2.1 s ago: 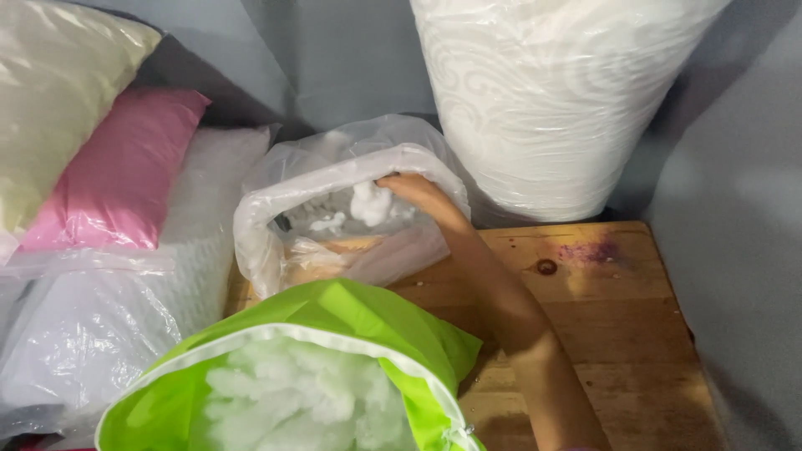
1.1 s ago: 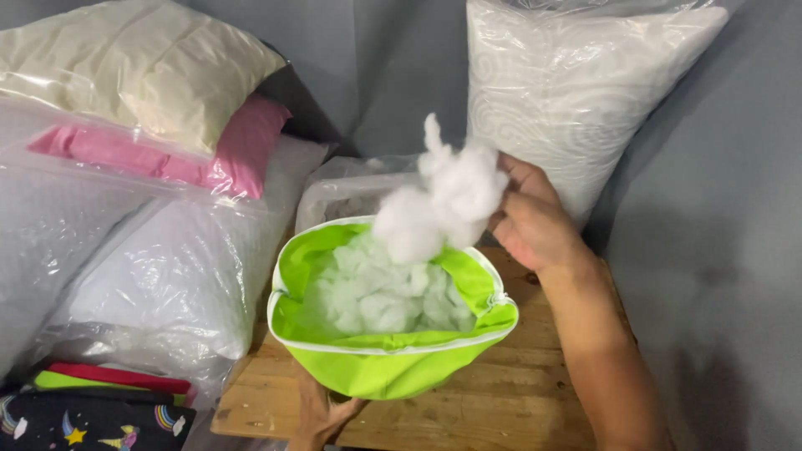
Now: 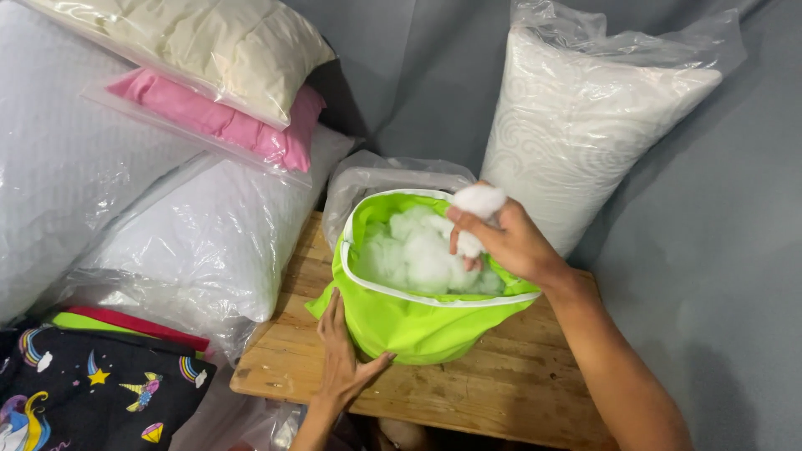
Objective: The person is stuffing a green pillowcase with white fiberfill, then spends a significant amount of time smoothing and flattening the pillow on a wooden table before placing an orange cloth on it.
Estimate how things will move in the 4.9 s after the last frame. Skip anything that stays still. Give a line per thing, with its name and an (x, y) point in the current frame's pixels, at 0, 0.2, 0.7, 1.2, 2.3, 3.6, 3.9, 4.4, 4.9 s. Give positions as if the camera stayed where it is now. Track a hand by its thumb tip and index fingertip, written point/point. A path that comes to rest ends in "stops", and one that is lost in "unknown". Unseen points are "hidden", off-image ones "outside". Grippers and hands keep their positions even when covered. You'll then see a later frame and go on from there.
green zippered pillowcase: (424, 282) (427, 282) (422, 287) (418, 286) (426, 286) (451, 297) (446, 300) (442, 300) (437, 294)
large clump of white fiberfill: (454, 238) (450, 241) (406, 246) (422, 258) (422, 258) hidden hidden hidden hidden
left hand: (393, 353)/(341, 294) (394, 354)/(341, 293) (393, 353)/(339, 293) (392, 353)/(338, 293) (364, 343)/(312, 276) (337, 243)/(359, 217) (346, 248)/(366, 234) (496, 291)/(491, 256) (486, 272)/(482, 266)
right hand: (449, 228)/(451, 219) (444, 230)/(458, 215) (392, 248)/(389, 229) (406, 247)/(401, 230) (520, 286)/(512, 278) (574, 266)/(578, 270) (552, 278)/(558, 282) (549, 274)/(538, 266) (504, 283)/(504, 273)

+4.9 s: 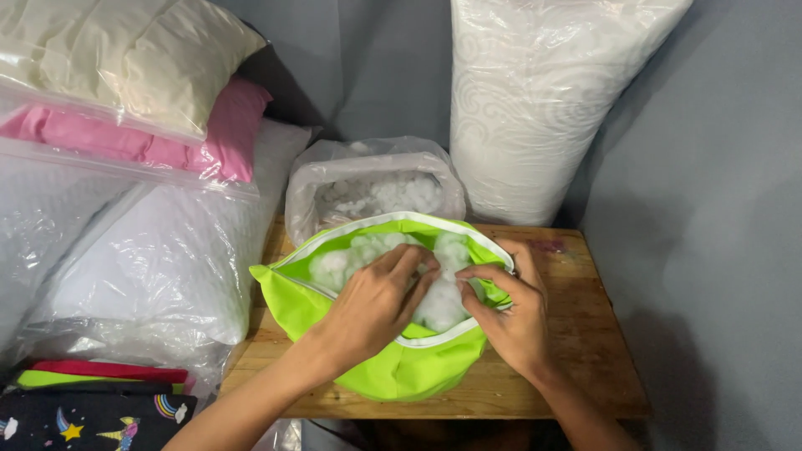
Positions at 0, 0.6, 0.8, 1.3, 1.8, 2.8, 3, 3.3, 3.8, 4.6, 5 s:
left hand: (435, 279)/(433, 270) (434, 282)/(439, 262) (433, 287)/(442, 262) (434, 283)/(442, 248) (441, 286)/(439, 273) (439, 287)/(439, 278) (440, 293)/(439, 278) (443, 291)/(440, 273) (440, 290)/(438, 274) (436, 273)/(435, 270) (383, 239)/(385, 228)

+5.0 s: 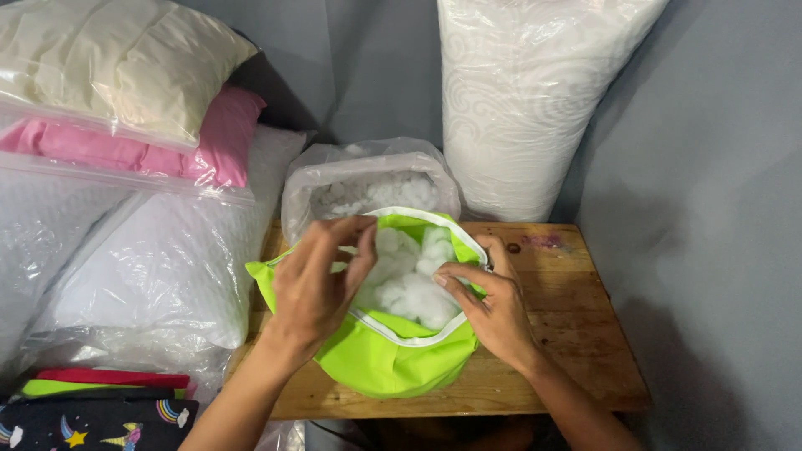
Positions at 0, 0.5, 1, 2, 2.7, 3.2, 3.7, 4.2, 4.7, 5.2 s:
green zippered pillowcase: (383, 304) (380, 296) (382, 295) (385, 280) (387, 286) (382, 286) (376, 285) (381, 281) (393, 284) (381, 287)
left hand: (368, 238)/(370, 227) (221, 405)/(228, 412) (295, 312)/(263, 258) (276, 244)/(275, 249) (299, 248)/(291, 252) (301, 248)/(291, 252) (297, 246)/(287, 250) (295, 237)/(288, 243) (299, 234)/(293, 241) (243, 240)/(243, 240)
right hand: (443, 275)/(437, 272) (444, 255)/(443, 250) (453, 250)/(466, 226) (481, 247)/(467, 200) (422, 251)/(418, 249) (410, 243)/(410, 239) (416, 239)/(413, 238) (449, 402)/(444, 403) (459, 391)/(447, 391) (482, 304)/(487, 290)

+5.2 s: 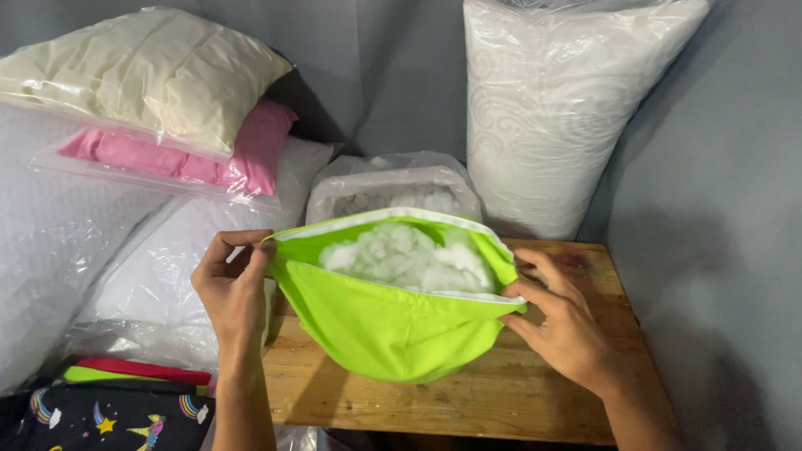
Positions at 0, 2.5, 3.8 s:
green zippered pillowcase: (399, 294) (377, 291) (380, 292)
small clump of white fiberfill: hidden (487, 164) (397, 232)
left hand: (271, 242)/(271, 242) (356, 447)/(339, 399) (321, 356)/(306, 306)
right hand: (499, 317)/(506, 303) (483, 163)/(485, 145) (461, 158)/(458, 155)

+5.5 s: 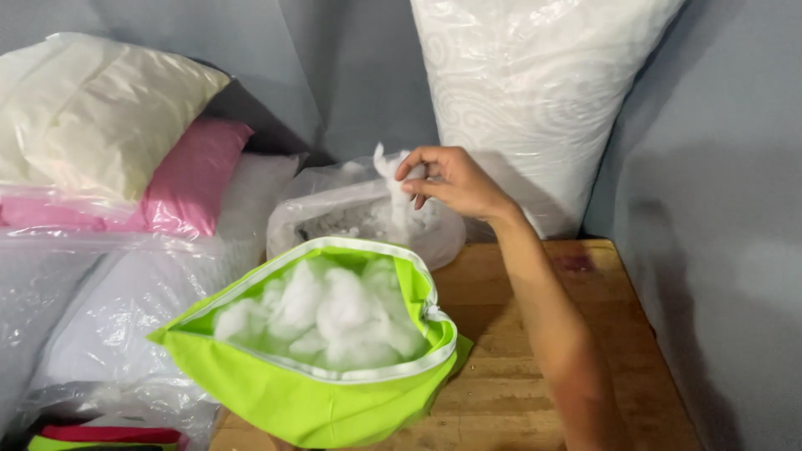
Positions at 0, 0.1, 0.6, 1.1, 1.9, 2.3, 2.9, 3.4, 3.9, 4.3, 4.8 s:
green zippered pillowcase: (323, 345) (335, 336) (348, 339) (300, 400) (259, 438) (254, 446) (251, 448) (250, 447) outside (244, 450) (243, 444)
long wisp of white fiberfill: (399, 185) (398, 169) (264, 315) (324, 307) (289, 330) (232, 375) (274, 345) (274, 345) hidden hidden hidden
left hand: (332, 450)/(326, 418) (332, 441)/(327, 410) (300, 412)/(295, 388) (281, 403)/(245, 362) outside outside outside outside outside outside outside
right hand: (404, 187)/(397, 176) (399, 171)/(395, 155) (266, 309)/(258, 282) (323, 306)/(327, 295) (291, 351)/(289, 299) (216, 406)/(197, 387) (317, 331)/(300, 280) (324, 320)/(303, 334) (304, 364)/(304, 350) (268, 334)/(271, 320) (310, 307)/(298, 289)

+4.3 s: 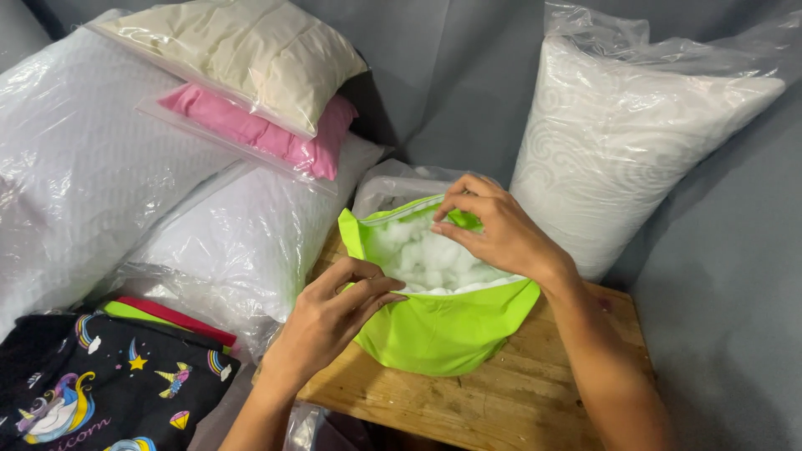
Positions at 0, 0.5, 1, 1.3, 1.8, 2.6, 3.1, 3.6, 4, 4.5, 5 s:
green zippered pillowcase: (436, 287) (438, 282) (442, 284) (450, 290) (451, 305) (443, 309) stops
left hand: (390, 299)/(400, 282) (389, 301)/(395, 281) (371, 245)/(356, 230) (356, 219)/(341, 234) (358, 247)/(360, 239) (560, 275)/(566, 271) (568, 263)/(579, 257) (567, 267)/(572, 262) (560, 265)/(554, 257) (560, 255)/(558, 249) (517, 247)/(509, 247)
right hand: (433, 232)/(433, 226) (488, 214)/(478, 202) (551, 305)/(552, 293) (577, 303)/(593, 301) (582, 315)/(590, 306) (584, 287)/(600, 277) (573, 276)/(571, 258) (554, 272)/(570, 268) (554, 273)/(571, 265) (567, 271)/(575, 262) (576, 272)/(581, 262)

